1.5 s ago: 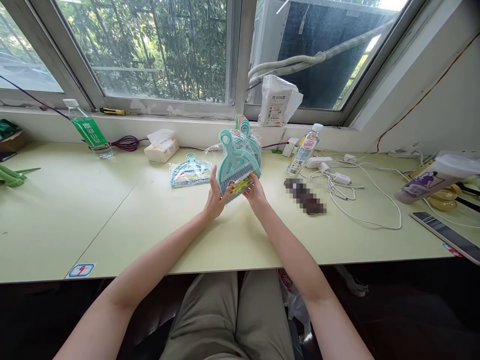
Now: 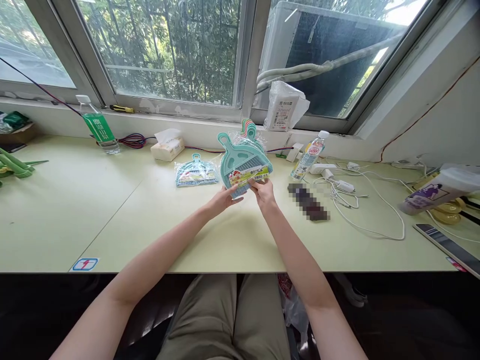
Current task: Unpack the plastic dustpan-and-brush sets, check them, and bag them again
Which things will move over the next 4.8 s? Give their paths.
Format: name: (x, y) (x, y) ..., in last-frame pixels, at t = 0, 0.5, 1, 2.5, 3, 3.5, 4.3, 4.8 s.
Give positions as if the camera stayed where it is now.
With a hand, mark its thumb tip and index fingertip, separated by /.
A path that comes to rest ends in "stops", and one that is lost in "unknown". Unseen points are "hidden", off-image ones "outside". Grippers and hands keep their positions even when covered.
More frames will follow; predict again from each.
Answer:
bagged teal dustpan-and-brush set: (243, 166) (238, 171) (238, 170) (224, 170) (236, 175) (232, 176) (244, 167) (225, 174)
left hand: (238, 182)/(239, 176) (234, 183)/(229, 170) (234, 185)/(228, 169) (213, 179)/(214, 173) (226, 186)/(228, 185) (228, 194)/(229, 187) (229, 184)/(230, 176) (198, 193)/(203, 175)
right hand: (248, 179)/(257, 173) (243, 181)/(248, 177) (249, 176)/(251, 175) (255, 180)/(250, 171) (255, 175)/(253, 177) (252, 178)/(250, 181) (256, 180)/(259, 176) (235, 186)/(245, 184)

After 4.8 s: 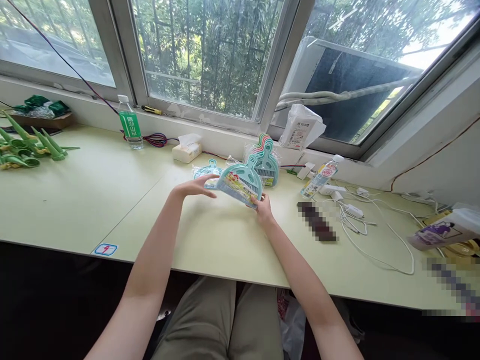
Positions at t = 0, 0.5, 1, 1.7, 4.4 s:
bagged teal dustpan-and-brush set: (241, 183) (220, 188) (213, 171) (218, 172) (236, 176)
teal plastic dustpan: (265, 167) (265, 167) (265, 167) (262, 167) (263, 179)
small teal hand brush: (265, 166) (265, 166) (265, 166) (262, 166) (263, 178)
colorful paper label card: (265, 179) (265, 179) (265, 179) (260, 179) (263, 191)
clear plastic bag: (265, 168) (265, 168) (265, 168) (262, 168) (263, 180)
left hand: (215, 197)/(221, 181) (199, 185)/(199, 182) (201, 174)/(189, 163) (206, 181)/(196, 167) (244, 175)/(233, 163)
right hand: (249, 196)/(258, 195) (235, 196)/(244, 192) (225, 179)/(231, 176) (273, 183)/(278, 181) (280, 194)/(283, 190)

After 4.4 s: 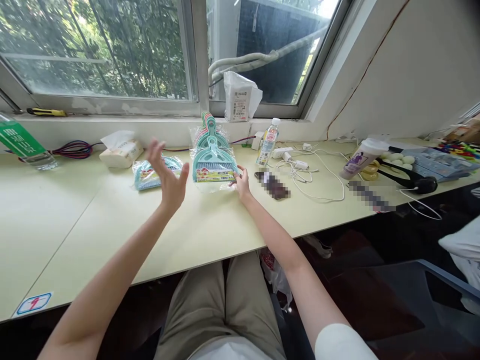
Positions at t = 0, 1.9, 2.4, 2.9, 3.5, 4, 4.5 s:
teal plastic dustpan: (214, 163) (203, 180) (203, 189) (214, 175) (203, 182) (208, 185) (201, 185)
small teal hand brush: (214, 162) (202, 179) (201, 189) (213, 174) (203, 182) (209, 186) (242, 177)
colorful paper label card: (214, 175) (209, 184) (212, 189) (220, 178) (237, 176) hidden hidden
clear plastic bag: (214, 164) (196, 178) (167, 177) (137, 175) (142, 179) stops
left hand: (187, 166)/(173, 156) (167, 163)/(176, 167) (176, 171)/(173, 172) (157, 168)/(130, 156) (185, 177)/(188, 178) (197, 180)/(198, 175) (182, 176)/(187, 182)
right hand: (233, 172)/(235, 168) (214, 179)/(220, 173) (214, 186)/(216, 177) (224, 176)/(228, 171) (233, 179)/(234, 178) (222, 176)/(221, 172) (236, 164)/(233, 173)

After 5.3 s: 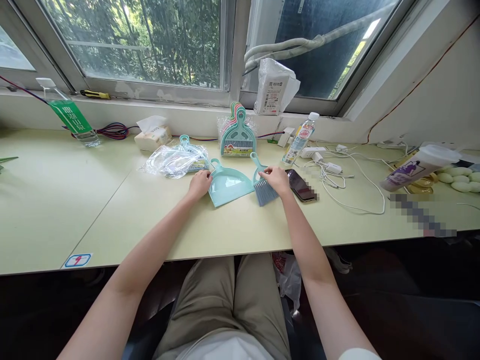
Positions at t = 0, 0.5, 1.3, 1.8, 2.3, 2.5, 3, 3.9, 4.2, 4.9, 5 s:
teal plastic dustpan: (228, 185) (241, 191) (239, 194) (224, 174) (223, 173) (223, 173) (228, 168) (235, 164) (237, 166) stops
small teal hand brush: (263, 184) (241, 187) (240, 191) (224, 173) (223, 172) (223, 172) (227, 166) (233, 162) (236, 164) stops
colorful paper label card: hidden hidden hidden (264, 182) (261, 181) (253, 179) (232, 174) (242, 167) stops
clear plastic bag: (173, 161) (173, 161) (173, 161) (173, 161) (173, 161) (173, 161) (173, 161) (173, 161) (158, 159) (168, 163) (172, 166)
left hand: (212, 176)/(214, 178) (237, 179)/(235, 174) (236, 180)/(236, 183) (219, 174)/(217, 170) (217, 174)/(215, 170) (219, 175)/(214, 169) (225, 169)/(221, 165) (210, 160)/(208, 151) (187, 164)/(185, 158) (189, 173)/(195, 171) (187, 173)/(195, 176)
right hand: (259, 174)/(262, 174) (241, 170)/(246, 174) (239, 173)/(241, 174) (259, 181)/(257, 175) (263, 182)/(261, 176) (259, 173)/(259, 175) (233, 174)/(235, 162) (241, 170)/(243, 168) (243, 172)/(244, 170) stops

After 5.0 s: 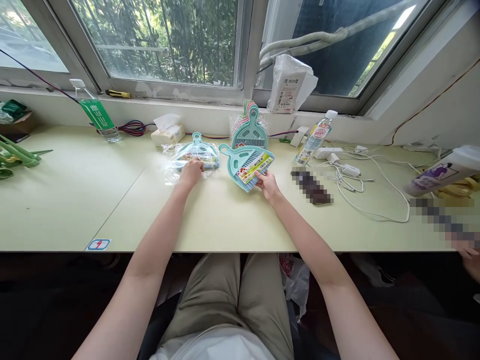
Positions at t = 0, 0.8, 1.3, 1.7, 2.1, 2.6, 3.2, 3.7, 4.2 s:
teal plastic dustpan: (248, 166) (239, 173) (239, 168) (245, 160) (249, 155) (249, 155) (243, 157) (248, 158) (230, 159)
small teal hand brush: (247, 164) (238, 172) (238, 167) (244, 158) (248, 154) (248, 154) (243, 155) (247, 156) (229, 157)
colorful paper label card: (254, 167) (245, 172) (245, 171) (250, 166) (254, 167) (253, 167) (250, 166) (251, 167) (231, 162)
clear plastic bag: (185, 162) (192, 155) (211, 141) (236, 136) (245, 147) (247, 149) (243, 157) (248, 158) (230, 160)
left hand: (198, 170)/(205, 173) (199, 160)/(207, 155) (215, 157)/(222, 153) (225, 160)/(216, 145) (237, 164)/(243, 165) (249, 179)/(241, 166) (242, 170)/(247, 169) (245, 177)/(241, 168) (217, 167)/(220, 162)
right hand: (254, 171)/(257, 169) (246, 176)/(248, 173) (244, 174)/(246, 171) (249, 170)/(251, 168) (253, 168)/(255, 167) (253, 169)/(256, 167) (250, 169)/(251, 167) (250, 167)/(251, 169) (258, 172)/(254, 160)

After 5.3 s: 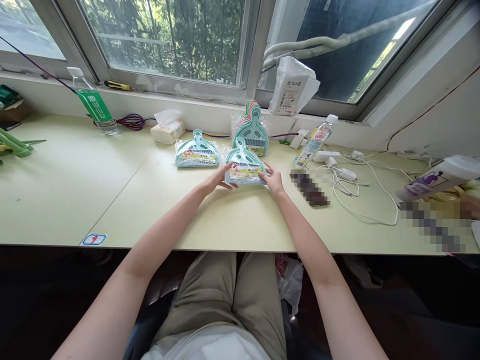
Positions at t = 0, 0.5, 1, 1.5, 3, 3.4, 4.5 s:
teal plastic dustpan: (244, 166) (242, 160) (199, 156) (198, 144) (202, 143) stops
small teal hand brush: (244, 164) (242, 158) (200, 152) (198, 141) (202, 141) stops
colorful paper label card: (245, 174) (241, 168) (199, 161) (199, 149) (204, 148) stops
clear plastic bag: (244, 167) (242, 161) (199, 157) (198, 145) (203, 143) stops
teal dustpan-and-brush set with label: (252, 136) (252, 136) (252, 136) (252, 136) (238, 153) (234, 152) (249, 161)
clear plastic bag: (252, 137) (252, 137) (252, 137) (252, 137) (238, 155) (233, 154) hidden
left hand: (233, 162)/(241, 171) (219, 158)/(218, 151) (179, 157)/(179, 155) (191, 158)/(186, 144) (225, 153)/(226, 156) (223, 153)/(221, 153) unknown
right hand: (257, 172)/(263, 161) (258, 168)/(264, 160) (220, 161)/(222, 152) (215, 149)/(218, 144) (261, 166)/(259, 163) (242, 175)/(241, 180) (261, 166)/(265, 163)

